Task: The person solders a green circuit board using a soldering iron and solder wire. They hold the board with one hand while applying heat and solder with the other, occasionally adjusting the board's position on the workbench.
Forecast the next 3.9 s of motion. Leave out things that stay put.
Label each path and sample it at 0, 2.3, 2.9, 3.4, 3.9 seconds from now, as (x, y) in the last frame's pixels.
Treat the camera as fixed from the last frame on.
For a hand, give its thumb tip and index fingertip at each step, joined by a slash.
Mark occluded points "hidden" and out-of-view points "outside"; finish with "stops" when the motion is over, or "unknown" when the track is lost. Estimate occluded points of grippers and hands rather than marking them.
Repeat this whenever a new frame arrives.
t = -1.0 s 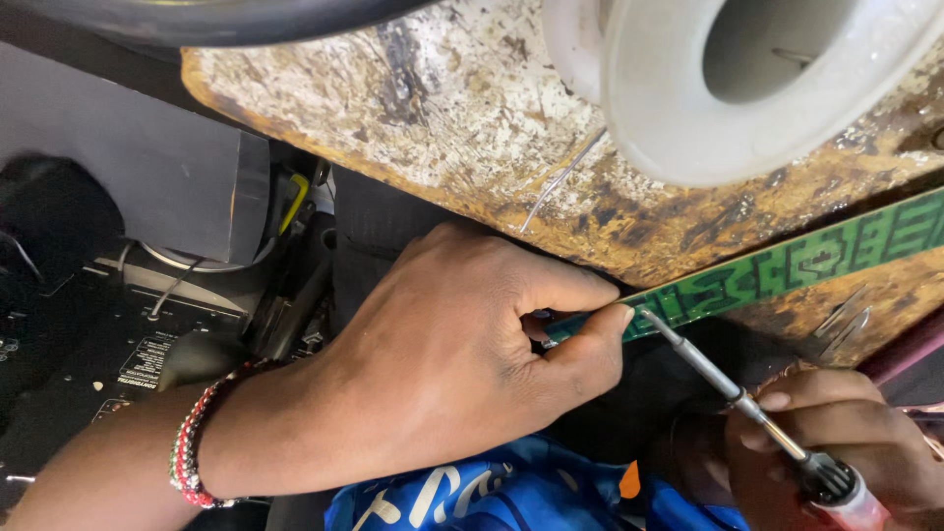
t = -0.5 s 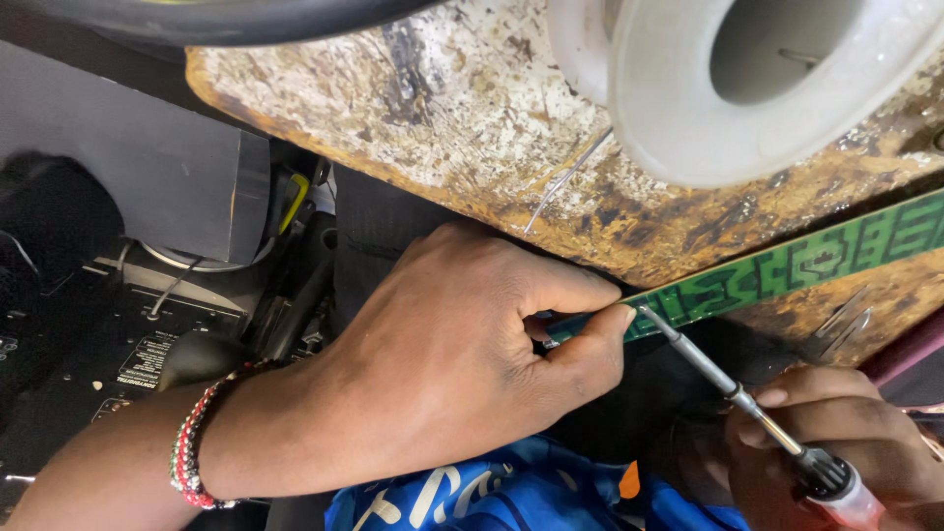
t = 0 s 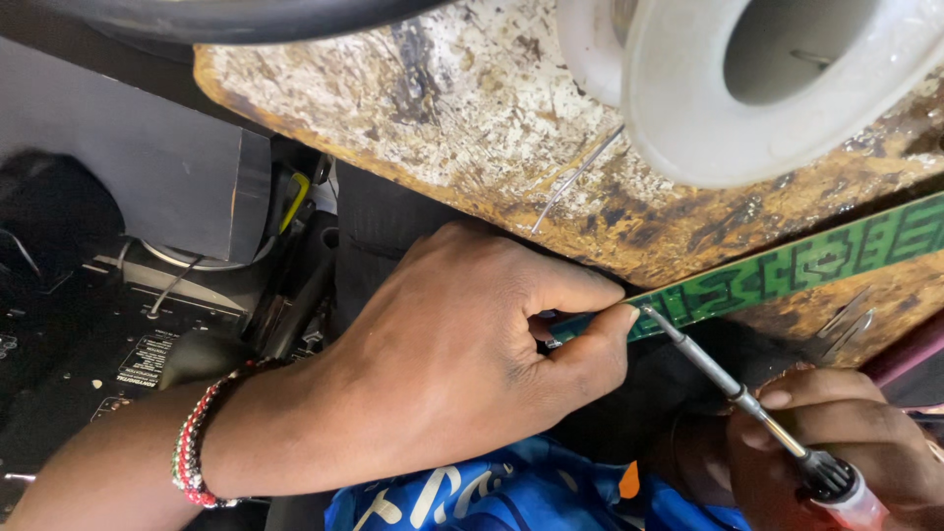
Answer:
green circuit board: (792, 267) (772, 149) (770, 160) (859, 305) (897, 333)
short thin wire piece: hidden hidden hidden outside (821, 371)
left hand: (622, 310)/(507, 352) (620, 183)/(618, 169) (621, 184)/(629, 158) (667, 323)/(551, 365) (662, 348)/(552, 391)

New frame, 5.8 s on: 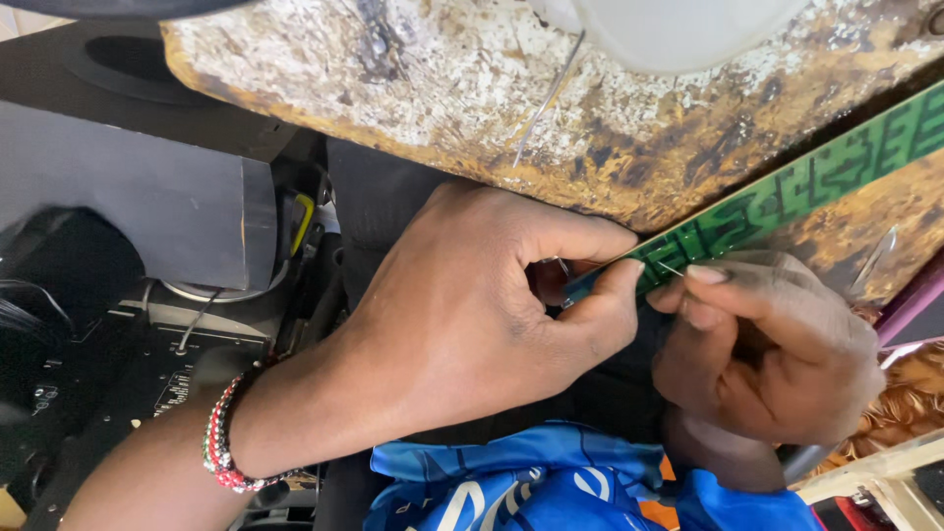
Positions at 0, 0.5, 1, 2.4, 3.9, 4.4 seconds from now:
green circuit board: (797, 187) (788, 193) (783, 196) (774, 198) (813, 180) (797, 185)
left hand: (609, 273)/(525, 289) (613, 269)/(525, 294) (594, 288)/(521, 300) (583, 287)/(526, 307) (567, 315)/(574, 283) outside/(773, 421)
right hand: (708, 281)/(686, 273) (701, 278)/(676, 268) (705, 285)/(679, 267) (698, 284)/(684, 268) outside (900, 417)/(924, 385)

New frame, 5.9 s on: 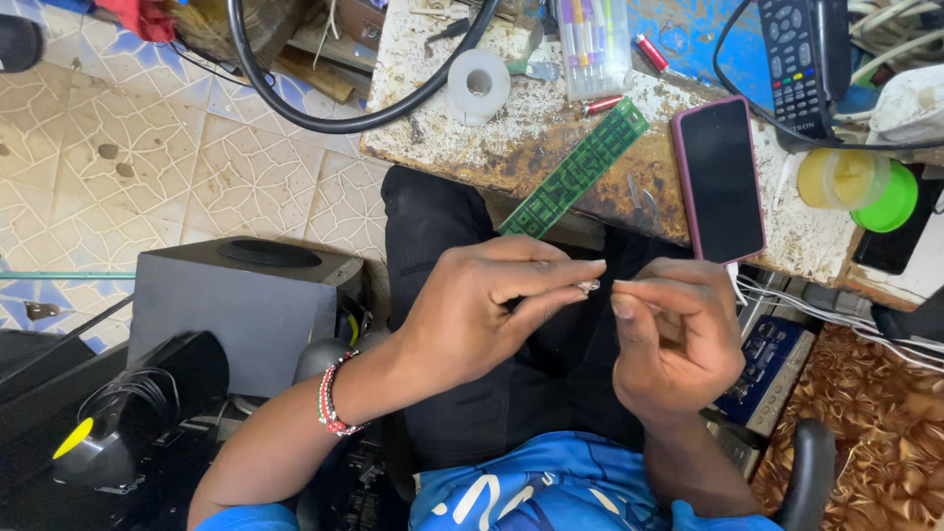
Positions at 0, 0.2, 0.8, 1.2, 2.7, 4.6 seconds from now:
short thin wire piece: (611, 285) (611, 287) (583, 285) hidden (599, 301) hidden
small silver metal component: (587, 285) (595, 306) (570, 258) hidden hidden hidden
left hand: (580, 300)/(602, 266) (589, 316)/(613, 261) (564, 267)/(587, 246) (576, 331)/(597, 307) (584, 314)/(583, 295) (467, 142)/(461, 139)
right hand: (625, 290)/(625, 286) (637, 271)/(637, 272) (602, 304)/(600, 299) (589, 310)/(589, 299) (598, 299)/(610, 297) outside

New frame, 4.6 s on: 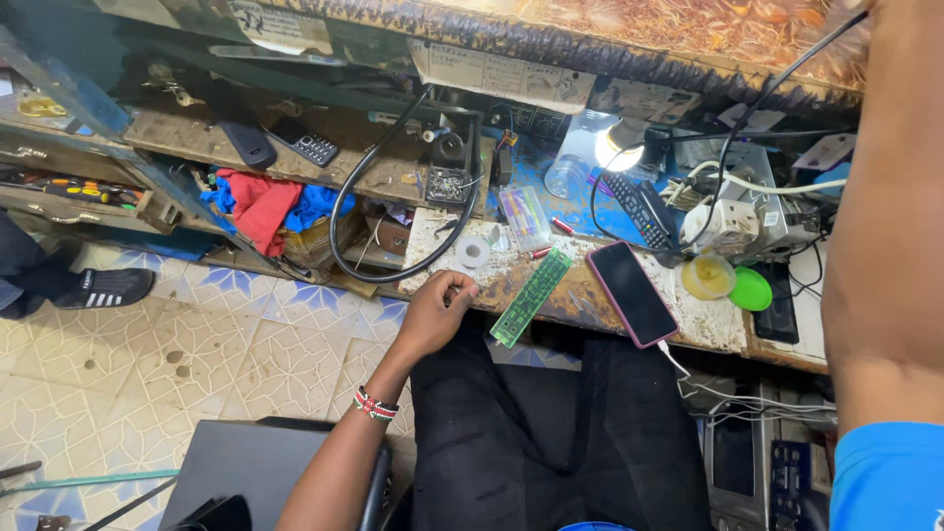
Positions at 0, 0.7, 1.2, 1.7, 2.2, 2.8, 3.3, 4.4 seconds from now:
soldering iron: hidden hidden (653, 353) (592, 333) (593, 336) (588, 333) (585, 330) (568, 319)

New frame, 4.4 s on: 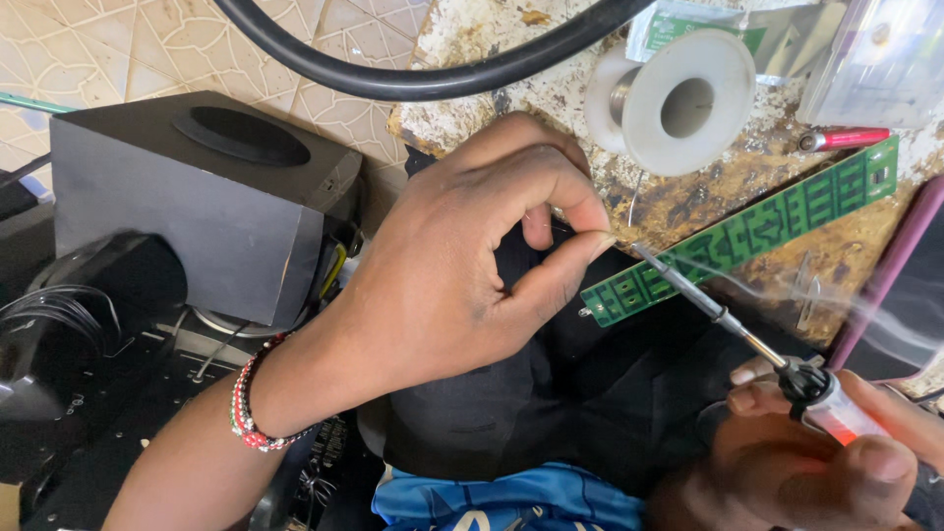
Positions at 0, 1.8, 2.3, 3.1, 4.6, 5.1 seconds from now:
green circuit board: (743, 233) (743, 233) (743, 233) (743, 233) (725, 247) (722, 245)
soldering iron: (804, 383) (868, 419) (829, 377) (891, 372) (832, 329) (881, 404)
short thin wire piece: (618, 239) hidden (686, 361) (681, 365) hidden hidden
left hand: (599, 234)/(586, 236) (651, 297)/(644, 297) (671, 352)/(669, 351) (670, 355)/(658, 359) (609, 269)/(598, 284) (619, 267)/(601, 283)
right hand: (880, 455)/(872, 417) (809, 451)/(802, 446) (725, 450)/(686, 375) (712, 409)/(762, 408) (666, 350)/(737, 368) (878, 446)/(846, 430)

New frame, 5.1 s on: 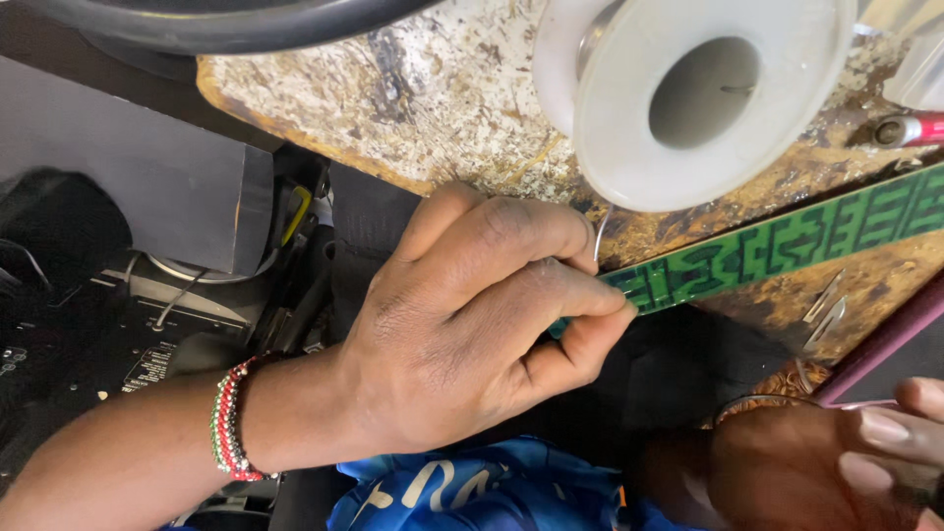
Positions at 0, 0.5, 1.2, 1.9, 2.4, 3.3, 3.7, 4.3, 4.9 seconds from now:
green circuit board: (767, 248) (775, 246) (764, 247) (768, 247) (770, 246) (781, 259) (803, 284) (796, 280) (797, 288)
soldering iron: (920, 440) (931, 473) (870, 477) (864, 465) (875, 471) (874, 465) (859, 457) (867, 467) (858, 463)
short thin wire piece: hidden hidden (640, 285) (643, 285) (644, 284) (650, 299) (679, 303) (675, 299) (669, 310)
left hand: (618, 283)/(590, 304) (612, 264)/(603, 295) (603, 249)/(594, 291) (604, 253)/(591, 292) (607, 253)/(594, 290) (562, 302)/(600, 292) (570, 336)/(624, 313) (586, 325)/(626, 292) (636, 295)/(602, 302)
right hand: (908, 496)/(866, 458) (920, 402)/(910, 416) (920, 494)/(827, 460) (724, 387)/(821, 483) (865, 421)/(847, 448) outside/(872, 467) outside/(896, 498) outside/(922, 501) outside/(891, 487)

